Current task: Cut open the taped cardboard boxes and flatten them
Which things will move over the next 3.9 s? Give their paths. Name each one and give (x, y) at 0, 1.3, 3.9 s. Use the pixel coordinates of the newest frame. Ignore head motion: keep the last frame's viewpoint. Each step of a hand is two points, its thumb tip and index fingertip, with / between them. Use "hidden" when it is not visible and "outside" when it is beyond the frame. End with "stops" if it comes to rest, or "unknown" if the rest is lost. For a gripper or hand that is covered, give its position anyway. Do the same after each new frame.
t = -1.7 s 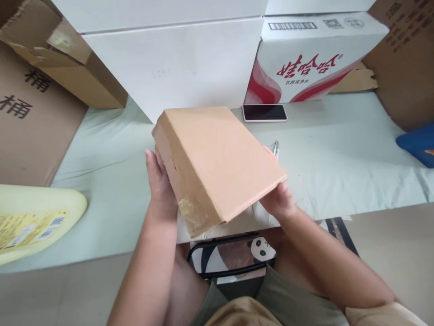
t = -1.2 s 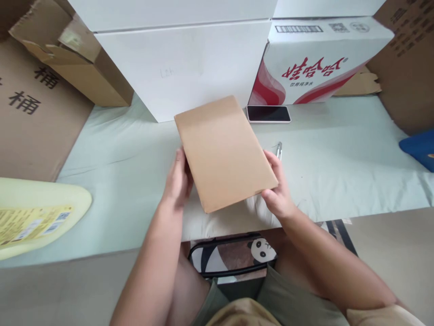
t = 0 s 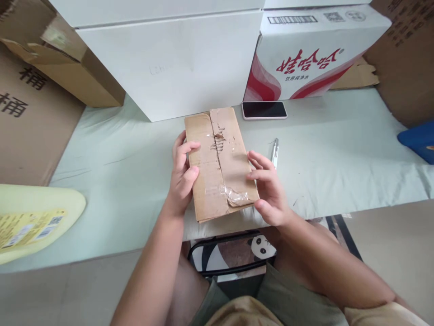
small brown taped cardboard box: (220, 164) (223, 154) (225, 150)
white utility knife: (275, 154) (301, 151) (330, 163)
left hand: (197, 170)/(199, 147) (203, 171)/(206, 148) (238, 199)/(230, 174)
right hand: (252, 203)/(241, 180) (308, 168)/(301, 174) (281, 220)/(283, 210)

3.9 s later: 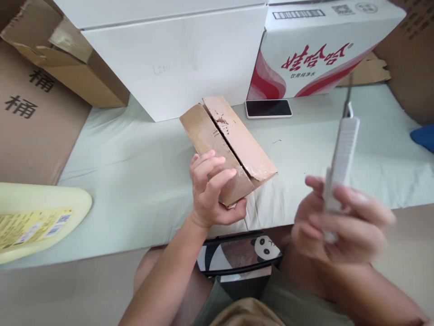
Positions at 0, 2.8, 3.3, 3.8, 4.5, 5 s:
small brown taped cardboard box: (229, 149) (231, 209) (217, 193) (213, 168) (206, 143) (221, 146)
white utility knife: (341, 163) (273, 158) stops
right hand: (287, 222)/(290, 212) (277, 160)/(259, 149) (285, 149)/(270, 140) (255, 168)/(257, 150) (223, 195)/(227, 171) unknown

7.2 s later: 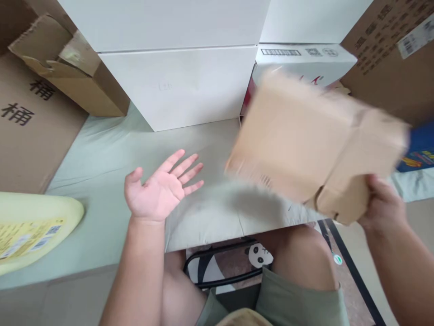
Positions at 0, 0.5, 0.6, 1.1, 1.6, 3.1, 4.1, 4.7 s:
small brown taped cardboard box: (315, 147) (402, 95) (390, 82) (335, 95) stops
brown cardboard box with torn surface: hidden hidden hidden hidden hidden (187, 190) (212, 181) (213, 180)
left hand: (144, 165)/(185, 152) (163, 161)/(197, 156) (167, 160)/(199, 158) (172, 158)/(201, 163) (133, 159)/(165, 158) (76, 180)/(109, 153) (171, 161)/(171, 147) (171, 164)/(170, 144)
right hand: (357, 174)/(354, 179) (394, 138)/(396, 128) (387, 126)/(385, 116) (325, 113)/(329, 105) (286, 127)/(284, 128) (258, 186)/(251, 203) (260, 196)/(244, 178) (258, 197)/(252, 168)

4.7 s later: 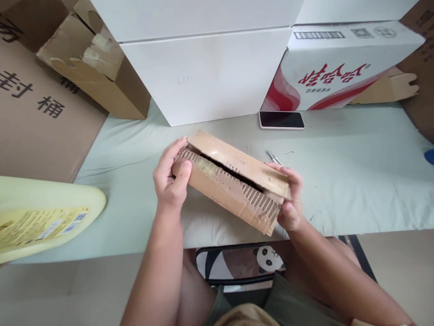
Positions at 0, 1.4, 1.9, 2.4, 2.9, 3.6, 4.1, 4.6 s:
brown cardboard box with torn surface: (232, 183) (233, 187) (232, 187) (234, 186) (235, 187) (235, 187) (225, 184) (232, 157)
left hand: (189, 162)/(188, 141) (188, 164)/(188, 150) (193, 161)/(194, 148) (184, 159)/(191, 149) (189, 159)/(195, 152) (191, 163)/(198, 158) (174, 161)/(182, 153) (190, 152)/(208, 165)
right hand: (282, 205)/(277, 172) (291, 199)/(276, 182) (281, 199)/(267, 177) (281, 197)/(270, 175) (280, 197)/(267, 175) (281, 196)/(265, 175) (284, 184)/(258, 170) (271, 212)/(261, 178)

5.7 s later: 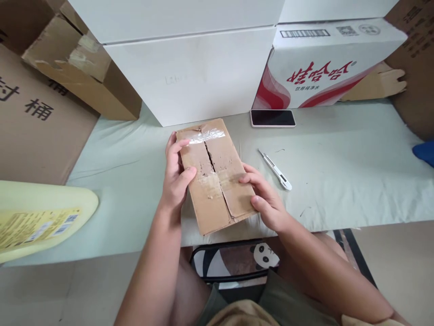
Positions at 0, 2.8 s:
brown cardboard box with torn surface: (216, 176) (234, 200)
white utility knife: (275, 170) (254, 192)
left hand: (195, 167)/(188, 142) (209, 182)/(203, 159)
right hand: (250, 197)/(235, 183) (256, 206)/(257, 218)

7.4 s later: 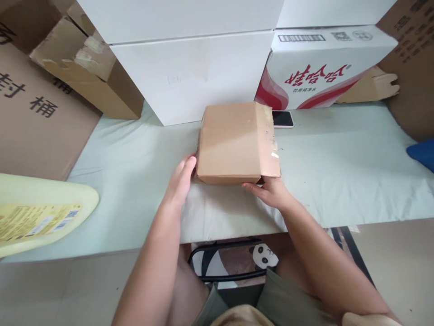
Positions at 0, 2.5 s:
brown cardboard box with torn surface: (237, 143) (206, 155)
left hand: (192, 155)/(198, 155) (145, 144)/(155, 141)
right hand: (241, 184)/(243, 166) (283, 154)/(275, 156)

